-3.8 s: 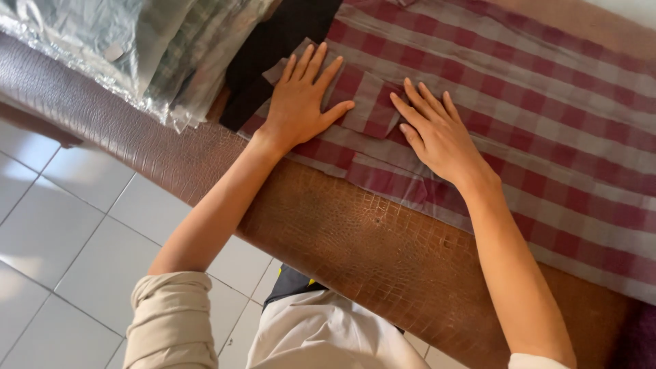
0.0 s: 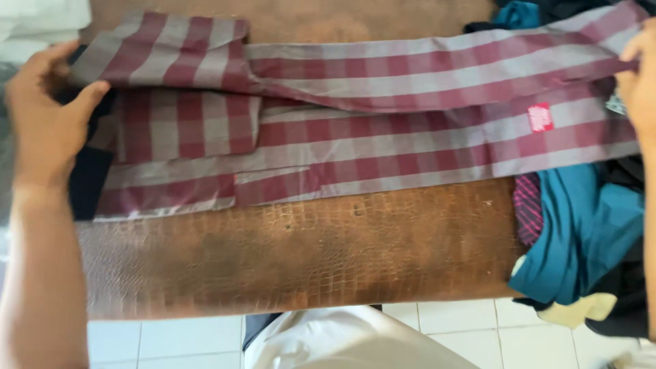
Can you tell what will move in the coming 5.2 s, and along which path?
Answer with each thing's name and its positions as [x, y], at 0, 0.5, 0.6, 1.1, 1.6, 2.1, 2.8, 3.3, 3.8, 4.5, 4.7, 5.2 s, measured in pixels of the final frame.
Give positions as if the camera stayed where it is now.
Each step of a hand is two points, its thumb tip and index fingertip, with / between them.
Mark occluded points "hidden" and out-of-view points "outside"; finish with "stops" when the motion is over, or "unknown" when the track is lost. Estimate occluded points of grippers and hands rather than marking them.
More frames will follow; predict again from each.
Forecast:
maroon and gray plaid shirt with black collar: [348, 118] [355, 130] [355, 133] [343, 140] [338, 120] [327, 116] [323, 121] [321, 125] [330, 121] [332, 123] [329, 122] [333, 133]
left hand: [108, 85]/[81, 46] [107, 113]/[105, 76] [94, 106]/[96, 74] [79, 90]/[73, 68] [82, 87]/[70, 67] [87, 99]/[70, 72] [63, 91]/[63, 79] [73, 104]/[73, 87] [173, 52]/[116, 26] [183, 64]/[107, 34] [154, 57]/[70, 31] [93, 78]/[69, 54]

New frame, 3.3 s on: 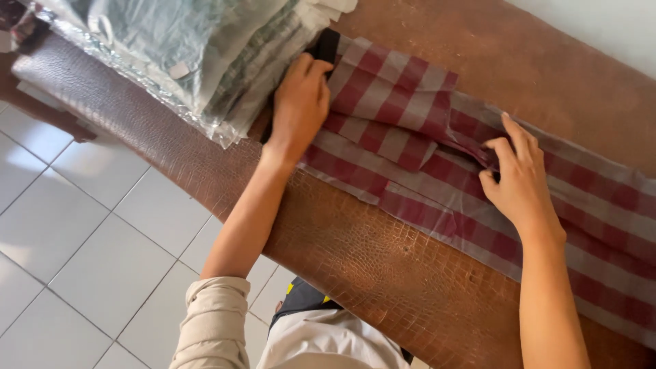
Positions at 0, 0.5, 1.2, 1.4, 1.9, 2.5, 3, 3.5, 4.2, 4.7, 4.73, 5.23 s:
maroon and gray plaid shirt with black collar: [507, 202] [509, 198] [509, 202] [510, 200] [507, 209] [503, 205] [512, 205] [532, 212] [506, 199] stops
left hand: [324, 82]/[332, 71] [396, 72]/[371, 37] [397, 84]/[362, 40] [381, 70]/[344, 29] [331, 65]/[330, 43] [322, 65]/[335, 41] [458, 108]/[465, 92] [493, 144]/[497, 114] [469, 158]/[482, 149] [472, 160]/[476, 154] [472, 162]/[476, 155] [520, 160]/[505, 143]
right hand: [489, 170]/[486, 151] [492, 172]/[490, 161] [492, 172]/[491, 165] [498, 168]/[495, 164] [490, 167]/[485, 160] [492, 171]/[486, 158] [494, 175]/[494, 158] [511, 172]/[507, 162] outside outside outside outside

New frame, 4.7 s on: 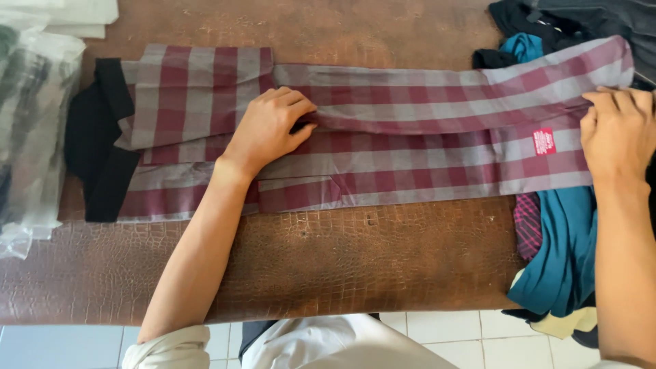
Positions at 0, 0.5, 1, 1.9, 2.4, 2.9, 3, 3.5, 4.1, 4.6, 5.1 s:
left hand: [312, 119]/[311, 111] [341, 99]/[325, 89] [358, 85]/[362, 50] [359, 88]/[363, 55] [356, 91]/[367, 61] [381, 86]/[395, 57] [414, 89]/[425, 62] [494, 71]/[494, 52] [510, 66]/[513, 57] [505, 70]/[499, 60] [500, 57]/[472, 64]
right hand: [597, 111]/[586, 95] [585, 87]/[572, 67] [471, 68]/[478, 67] [572, 42]/[609, 60] unknown

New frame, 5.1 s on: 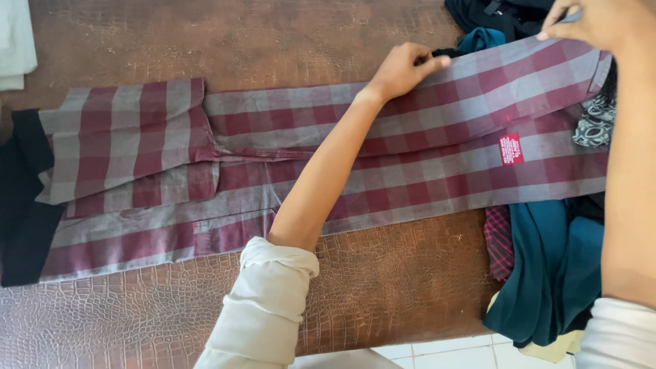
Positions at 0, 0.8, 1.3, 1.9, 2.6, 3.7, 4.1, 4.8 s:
maroon and gray plaid shirt with black collar: [311, 158] [308, 161] [309, 157] [307, 155] [306, 154] [304, 154] [301, 152] [297, 152]
left hand: [447, 69]/[423, 75] [434, 78]/[425, 78] [481, 146]/[477, 118] [475, 135]/[473, 115] [476, 126]/[472, 124] [367, 112]/[371, 76] [229, 159]/[229, 136] [54, 126]/[31, 125]
right hand: [543, 35]/[551, 34] [563, 33]/[570, 32] [535, 32]/[540, 24] [530, 43]/[527, 43] [534, 46]/[529, 42] [449, 81]/[481, 39] [291, 135]/[281, 116] [247, 137]/[256, 132]

